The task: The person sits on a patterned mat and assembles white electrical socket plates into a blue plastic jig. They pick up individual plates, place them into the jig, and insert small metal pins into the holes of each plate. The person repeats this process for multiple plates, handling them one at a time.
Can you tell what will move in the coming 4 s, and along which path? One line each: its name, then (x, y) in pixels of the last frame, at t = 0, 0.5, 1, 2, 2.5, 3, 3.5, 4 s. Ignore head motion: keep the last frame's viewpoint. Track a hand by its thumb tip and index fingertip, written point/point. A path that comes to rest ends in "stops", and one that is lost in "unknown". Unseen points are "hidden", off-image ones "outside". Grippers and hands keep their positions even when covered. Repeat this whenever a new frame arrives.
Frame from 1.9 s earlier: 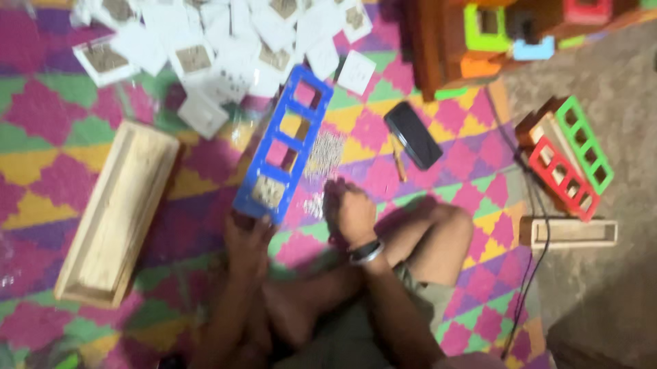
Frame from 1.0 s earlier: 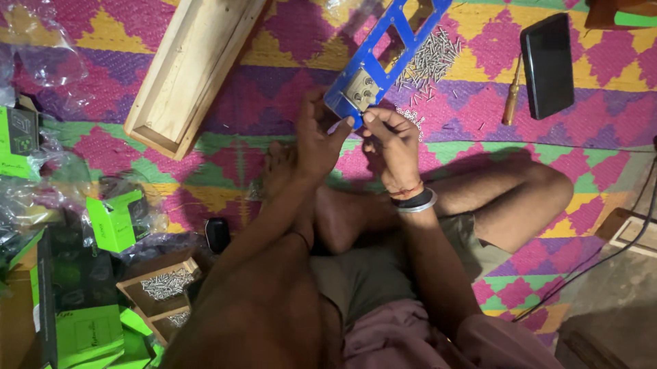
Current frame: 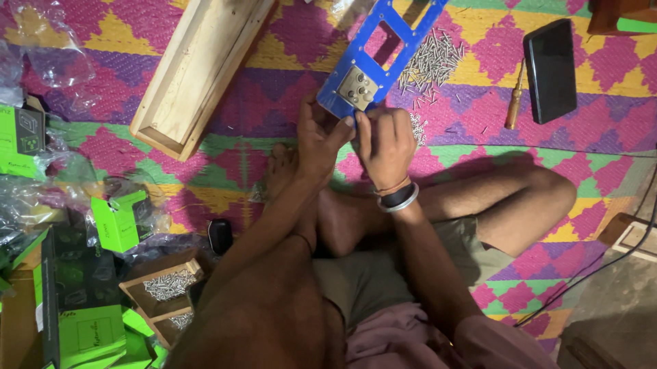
blue plastic jig frame: (383, 43) (379, 41) (384, 30) (373, 39) (411, 49) (441, 53) (436, 54) (432, 56)
white five-hole socket plate: (357, 88) (353, 87) (353, 85) (344, 88) (372, 98) hidden hidden hidden
left hand: (351, 119)/(329, 91) (348, 118)/(328, 93) (349, 115)/(327, 91) (341, 120)/(318, 93) (363, 126)/(345, 95) (373, 136)/(365, 105) stops
right hand: (360, 114)/(371, 118) (364, 137)/(379, 109) (358, 158)/(366, 124) (407, 115)/(408, 102) (420, 103)/(423, 98) (381, 117)/(384, 106) stops

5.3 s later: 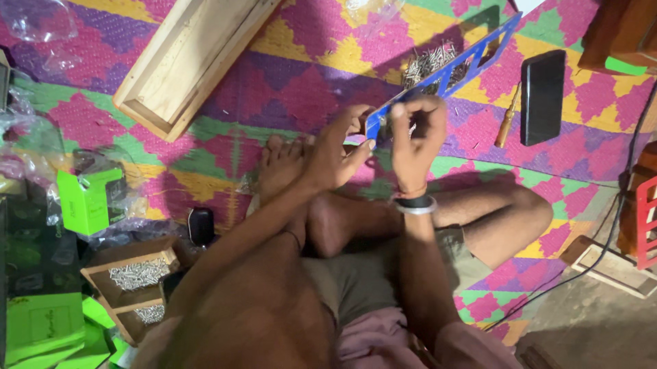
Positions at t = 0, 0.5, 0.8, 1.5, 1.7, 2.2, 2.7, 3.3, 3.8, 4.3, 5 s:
blue plastic jig frame: (443, 78) (443, 75) (423, 85) (451, 107) (453, 109) (431, 96) (420, 109) (409, 134) (410, 134) (408, 125) (414, 121)
white five-hole socket plate: hidden (392, 117) (386, 120) (374, 127) (371, 123) (356, 122) (358, 128) (365, 141) (366, 141) (363, 136) (355, 135)
white switch plate: hidden hidden hidden hidden hidden hidden hidden hidden hidden outside (389, 127)
left hand: (369, 144)/(366, 109) (369, 144)/(368, 111) (359, 144)/(358, 112) (353, 142)/(355, 120) (374, 169)/(363, 102) (362, 150)/(350, 85) (366, 156)/(352, 92) (358, 155)/(363, 105) (360, 161)/(365, 105) (365, 152)/(360, 97) (356, 161)/(357, 95)
right hand: (397, 107)/(409, 108) (384, 125)/(413, 112) (379, 119)/(400, 109) (454, 115)/(441, 113) (449, 125)/(439, 121) (444, 359)/(448, 321) (489, 182)/(489, 150) outside outside outside (405, 135)/(417, 131)

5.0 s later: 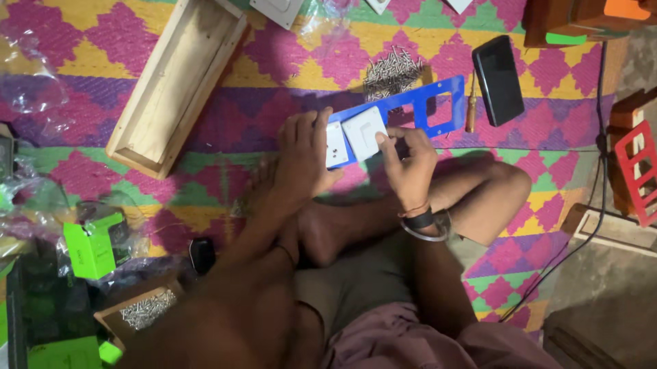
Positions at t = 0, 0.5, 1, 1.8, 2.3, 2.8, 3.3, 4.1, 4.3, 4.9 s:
blue plastic jig frame: (385, 123) (387, 123) (366, 91) (363, 95) (364, 96) (364, 99) (369, 108) (359, 94) (359, 92) (370, 101)
white switch plate: (364, 133) (363, 136) (337, 110) (335, 111) (337, 112) (340, 113) (348, 118) (336, 109) (334, 108) (348, 112)
left hand: (340, 170)/(327, 109) (341, 169)/(324, 109) (343, 137)/(311, 80) (342, 140)/(310, 89) (341, 139)/(315, 90) (342, 139)/(317, 89) (343, 141)/(326, 91) (337, 138)/(308, 87) (339, 137)/(308, 87) (340, 137)/(323, 87)
right hand: (380, 137)/(391, 132) (406, 133)/(399, 136) (418, 111)/(415, 109) (395, 103)/(403, 96) (394, 100)/(399, 90) (404, 114)/(403, 115) (369, 133)/(366, 129) (388, 120)/(387, 127) (422, 103)/(427, 94) (363, 146)/(360, 139)

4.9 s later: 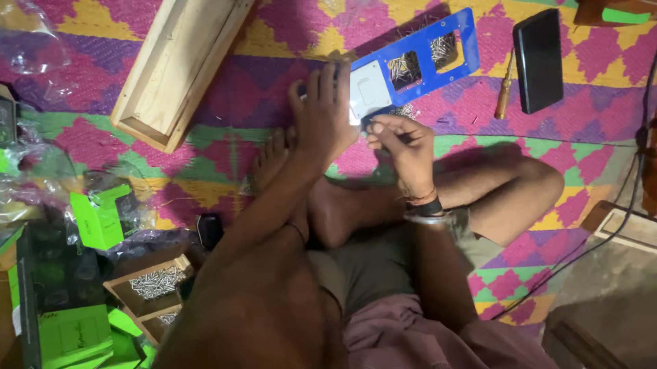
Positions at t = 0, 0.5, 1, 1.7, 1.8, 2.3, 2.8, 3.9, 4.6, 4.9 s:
blue plastic jig frame: (392, 78) (391, 84) (379, 66) (400, 98) (400, 100) (398, 105) (385, 68) (403, 92) (404, 98) (404, 98)
white switch plate: (368, 89) (371, 94) (352, 84) (380, 106) (380, 108) (382, 112) (357, 83) (371, 114) stops
left hand: (356, 115)/(343, 60) (362, 124)/(349, 66) (354, 111)/(324, 59) (360, 132)/(366, 79) (360, 134)/(368, 84) (359, 139)/(369, 89) (356, 115)/(332, 61) (371, 125)/(361, 68) (370, 132)/(368, 75) (374, 129)/(365, 73)
right hand: (380, 127)/(379, 119) (364, 122)/(362, 119) (417, 100)/(420, 97) (410, 107)/(410, 99) (408, 101)/(405, 93) (395, 89)/(406, 84) (426, 90)/(435, 80) (373, 96)/(370, 92) (374, 92)/(372, 86) (374, 89)/(372, 85)

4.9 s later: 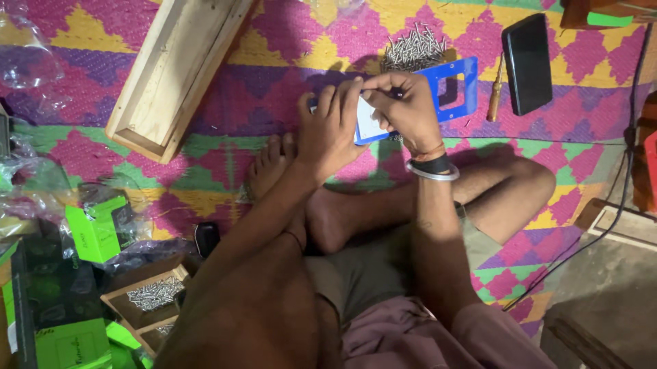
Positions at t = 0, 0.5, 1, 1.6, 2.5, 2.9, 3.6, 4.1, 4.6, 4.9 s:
blue plastic jig frame: (397, 103) (400, 107) (393, 97) (387, 104) (382, 103) (391, 95) (384, 94) (328, 83) (346, 92) (345, 94)
white five-hole socket plate: hidden hidden hidden (325, 165) (320, 174) (332, 170) (337, 160) (302, 158) (313, 165) (312, 166)
white switch plate: (369, 119) (369, 126) (367, 108) (359, 131) (347, 139) (357, 133) (359, 127) (318, 110) (334, 120) (333, 122)
left hand: (369, 133)/(358, 79) (367, 139)/(360, 82) (371, 139)/(343, 72) (330, 131)/(332, 116) (319, 144)/(321, 130) (333, 140)/(326, 104) (348, 182)/(360, 109) (278, 144)/(326, 104) (299, 149)/(341, 118) (295, 152)/(336, 131)
right hand: (368, 94)/(365, 91) (361, 98)/(369, 96) (426, 115)/(422, 126) (407, 121)/(393, 130) (398, 120)/(385, 130) (402, 118)/(392, 129) (413, 106)/(393, 115) (398, 120)/(401, 110) (395, 113)/(397, 110) (379, 123)/(378, 118)

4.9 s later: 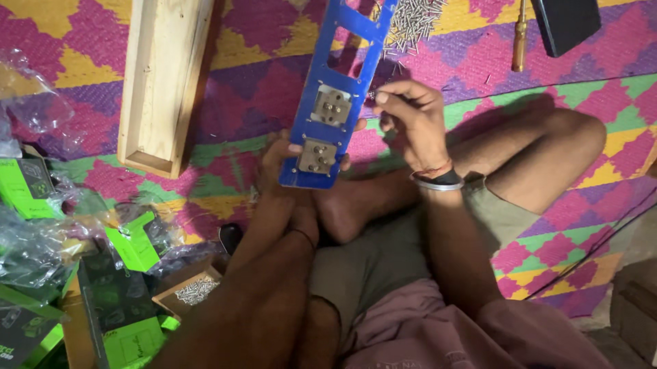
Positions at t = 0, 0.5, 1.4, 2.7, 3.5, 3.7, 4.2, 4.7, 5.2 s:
blue plastic jig frame: (340, 74) (351, 77) (333, 66) (339, 71) (372, 78) stops
white five-hole socket plate: (317, 157) (328, 158) (314, 150) (320, 152) (342, 160) stops
white switch plate: (332, 107) (343, 108) (326, 99) (332, 102) (360, 114) stops
left hand: (296, 146)/(338, 114) (303, 146)/(300, 141) (289, 137)/(335, 115) (291, 149)/(328, 112) (343, 155)/(353, 85) stops
right hand: (384, 96)/(382, 91) (370, 98)/(366, 96) (368, 124)/(359, 105) (407, 82)/(412, 74) (372, 95)/(369, 91) (370, 93)/(369, 90) (372, 90)/(375, 92) (379, 91)/(377, 89) (373, 95)/(373, 92)

